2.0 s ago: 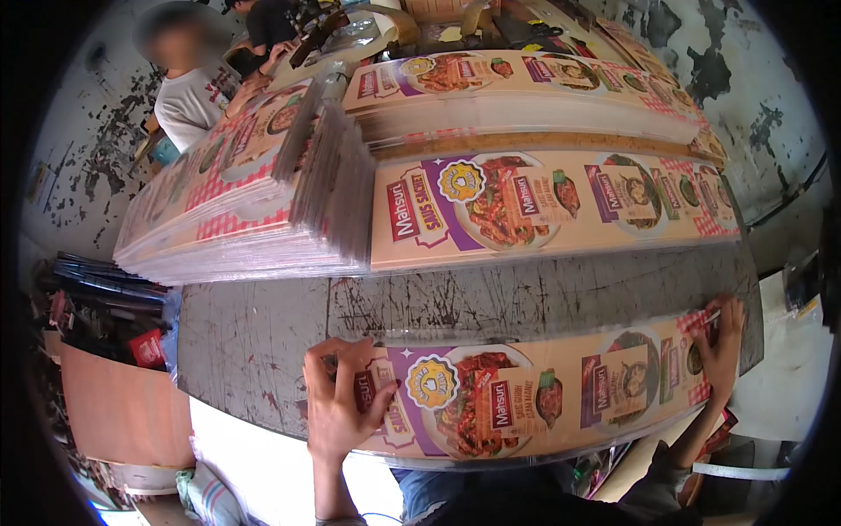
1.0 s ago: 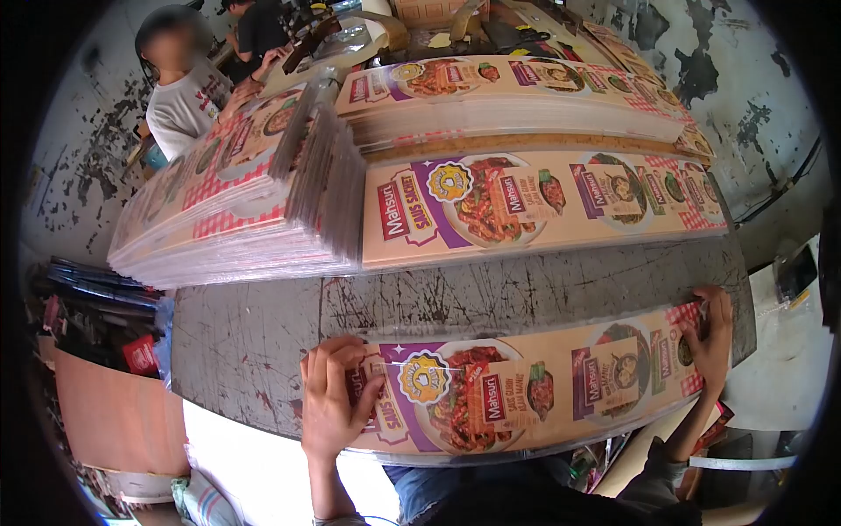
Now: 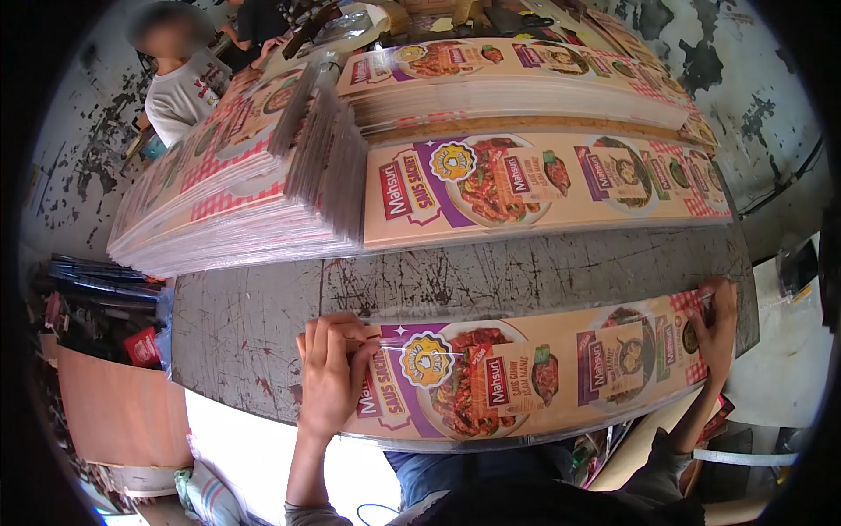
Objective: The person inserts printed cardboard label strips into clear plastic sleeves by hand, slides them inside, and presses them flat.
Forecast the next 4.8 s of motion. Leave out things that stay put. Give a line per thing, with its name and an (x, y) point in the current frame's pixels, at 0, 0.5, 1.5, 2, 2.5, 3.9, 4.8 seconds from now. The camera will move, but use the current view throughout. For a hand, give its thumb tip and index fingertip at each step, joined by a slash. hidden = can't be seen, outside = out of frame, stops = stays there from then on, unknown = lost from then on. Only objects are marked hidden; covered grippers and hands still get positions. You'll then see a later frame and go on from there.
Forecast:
left hand: (371, 347)/(358, 335) (358, 339)/(354, 342) (358, 340)/(354, 340) (364, 352)/(346, 348) (358, 344)/(344, 344) (375, 359)/(349, 327) (362, 329)/(349, 325)
right hand: (689, 312)/(705, 293) (691, 306)/(706, 289) (693, 306)/(705, 294) (700, 305)/(709, 298) (695, 303)/(704, 293) (674, 308)/(693, 290) (677, 297)/(689, 294)

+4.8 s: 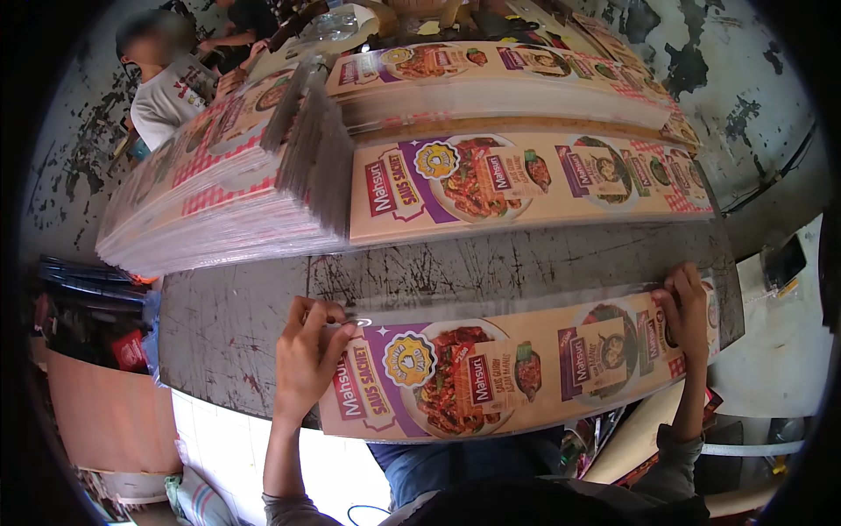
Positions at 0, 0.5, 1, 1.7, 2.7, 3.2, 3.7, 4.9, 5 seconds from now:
printed cardboard label strip: (519, 373) (519, 371) (519, 369) (522, 369) (528, 373) (526, 373) (531, 369) (532, 356) (537, 355)
clear plastic sleeve: (519, 368) (519, 366) (519, 364) (522, 363) (529, 368) (527, 368) (532, 364) (532, 350) (538, 349)
left hand: (349, 324)/(336, 320) (336, 326)/(327, 323) (326, 318)/(320, 319) (322, 319)/(316, 313) (326, 416)/(317, 376) (306, 439)/(305, 362) (316, 457)/(304, 369) (336, 389)/(319, 359) (346, 398)/(322, 357)
right hand: (660, 291)/(672, 287) (676, 296)/(694, 287) (690, 281)/(713, 284) (700, 265)/(708, 276) (487, 487)/(470, 460) (387, 485)/(352, 468) (421, 465)/(434, 416) (725, 336)/(718, 314) (738, 336)/(731, 312)

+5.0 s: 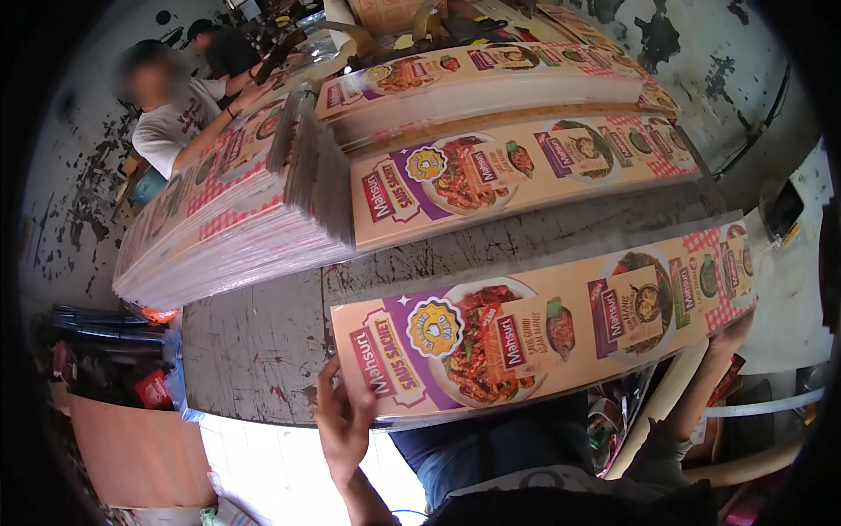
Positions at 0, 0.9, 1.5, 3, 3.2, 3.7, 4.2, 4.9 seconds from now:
printed cardboard label strip: (548, 334) (538, 182) (513, 155) (503, 157) stops
clear plastic sleeve: (548, 329) (538, 179) (512, 153) (503, 157) stops
printed cardboard label strip: (461, 63) (461, 63) (461, 63) (461, 63) (462, 66) (460, 67) (478, 82) (569, 262)
clear plastic sleeve: hidden (537, 326) (537, 326) (523, 337) (522, 338) (520, 337) (521, 339) (559, 368)
left hand: (368, 392)/(342, 358) (405, 267)/(419, 236) (390, 247)/(403, 199) (401, 349)/(399, 307) (399, 349)/(394, 313) (397, 349)/(396, 315) (398, 346)/(395, 320) (402, 368)/(390, 338)
right hand: (745, 287)/(734, 265) (709, 169)/(707, 160) (689, 149)/(690, 142) (535, 93)/(541, 67) (530, 84)/(532, 57) (528, 89)/(546, 76) (559, 107)/(557, 89) (665, 248)/(647, 234)

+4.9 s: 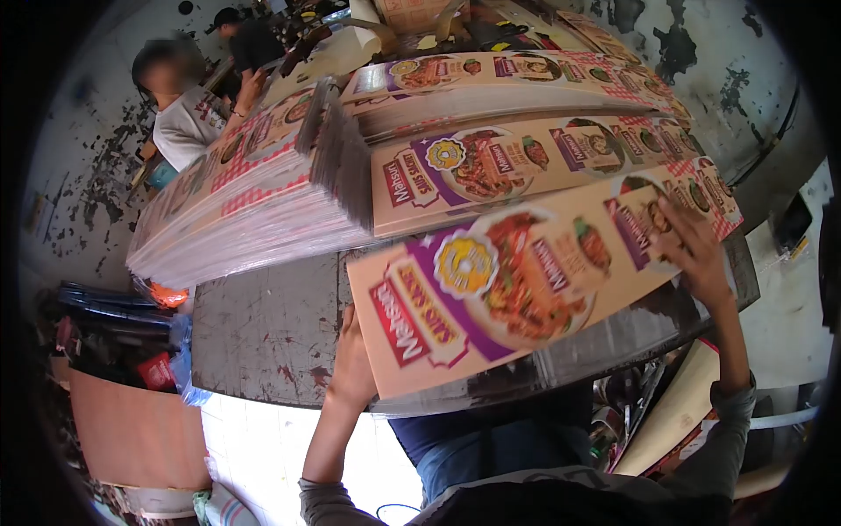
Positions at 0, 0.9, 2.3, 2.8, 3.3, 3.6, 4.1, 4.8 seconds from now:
printed cardboard label strip: (578, 254) (534, 280) (534, 233) (528, 232) (521, 226) (510, 231) (515, 237) (508, 254)
clear plastic sleeve: (565, 362) (551, 344) (532, 347) (526, 348) (517, 347) (512, 346) (513, 349) (512, 355)
left hand: (411, 354)/(401, 324) (389, 344)/(391, 319) (350, 300)/(337, 314) (340, 308)/(327, 283) (331, 319)/(323, 296) (331, 319)/(325, 299) stops
right hand: (672, 250)/(655, 234) (599, 204)/(617, 158) (616, 191)/(636, 178) (624, 195)/(633, 174) (630, 193)/(627, 162) (625, 189)/(641, 170) (633, 198)/(637, 176) (626, 210)/(630, 188)

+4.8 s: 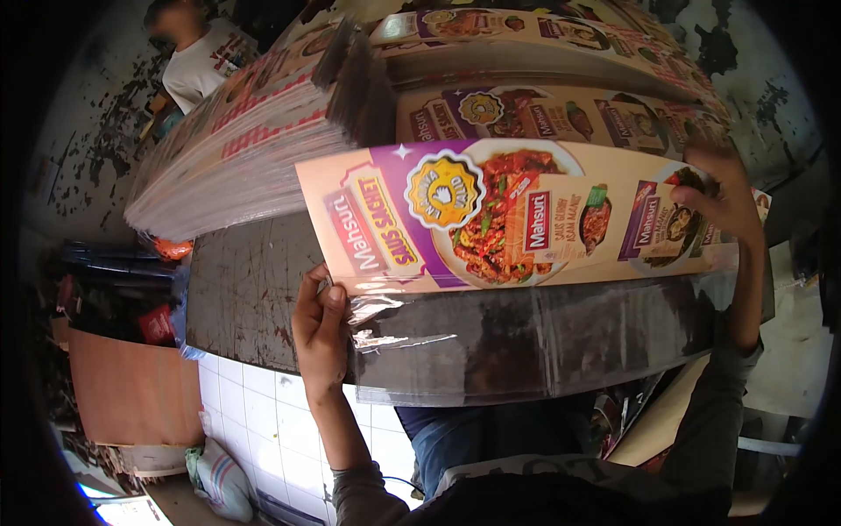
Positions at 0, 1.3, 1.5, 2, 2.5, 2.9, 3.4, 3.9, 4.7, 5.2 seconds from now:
printed cardboard label strip: (578, 221) (563, 239) (563, 240) (562, 244) (563, 250) (562, 254) (563, 256) (565, 271) stops
clear plastic sleeve: (544, 339) (555, 344) (555, 346) (555, 350) (557, 350) (560, 344) (564, 339) (567, 343) stops
left hand: (336, 285)/(334, 261) (354, 286)/(336, 251) (353, 284)/(335, 250) (353, 281)/(335, 249) (443, 327)/(426, 235) (451, 320)/(435, 227) (449, 320)/(437, 227) (448, 312)/(426, 226) (447, 317)/(430, 237) (446, 313)/(424, 235)
right hand: (676, 197)/(680, 174) (631, 217)/(648, 191) (631, 220)/(647, 194) (631, 227)/(647, 200) (643, 280)/(655, 202) (642, 296)/(657, 204) (642, 290)/(660, 201) (647, 284)/(665, 207) (692, 270)/(710, 215) (692, 267)/(709, 215)

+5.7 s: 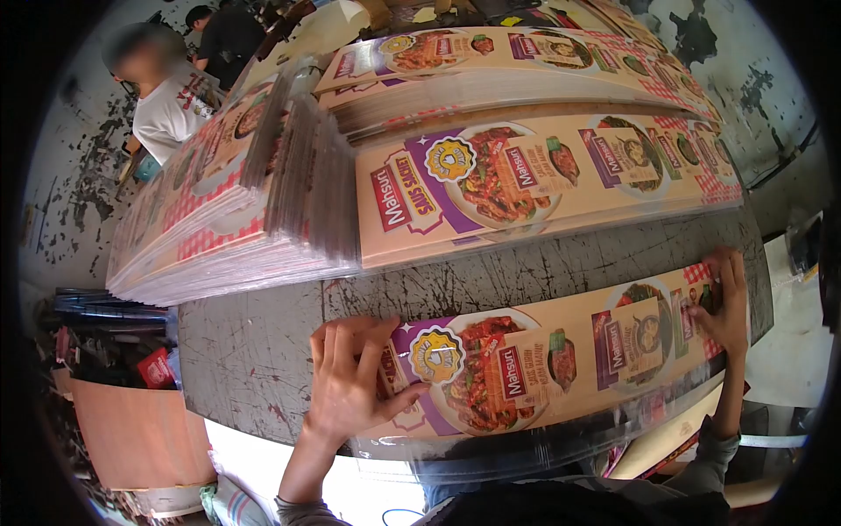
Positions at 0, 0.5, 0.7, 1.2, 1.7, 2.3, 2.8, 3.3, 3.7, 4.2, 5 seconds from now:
printed cardboard label strip: (552, 364) (553, 375) (553, 374) (553, 376) (553, 376) (553, 382) (554, 385) (554, 386) (550, 365) (544, 333) (546, 336)
clear plastic sleeve: (555, 418) (557, 413) (557, 409) (557, 409) (557, 407) (557, 408) (558, 408) (558, 409) (553, 389) (547, 364) (550, 367)
left hand: (425, 387)/(390, 325) (420, 384)/(391, 334) (419, 381)/(395, 334) (419, 384)/(394, 336) (418, 377)/(396, 335) (416, 373)/(394, 343) (412, 371)/(394, 348) (410, 368)/(393, 346) (401, 342)/(393, 325) (389, 316)/(386, 303) (428, 372)/(404, 297)
right hand: (684, 311)/(711, 260) (684, 315)/(712, 271) (684, 311)/(713, 268) (682, 313)/(711, 269) (681, 313)/(709, 268) (682, 311)/(709, 273) (683, 311)/(710, 276) (682, 311)/(709, 275) (689, 284)/(707, 260) (687, 257)/(696, 240) (677, 297)/(693, 244)

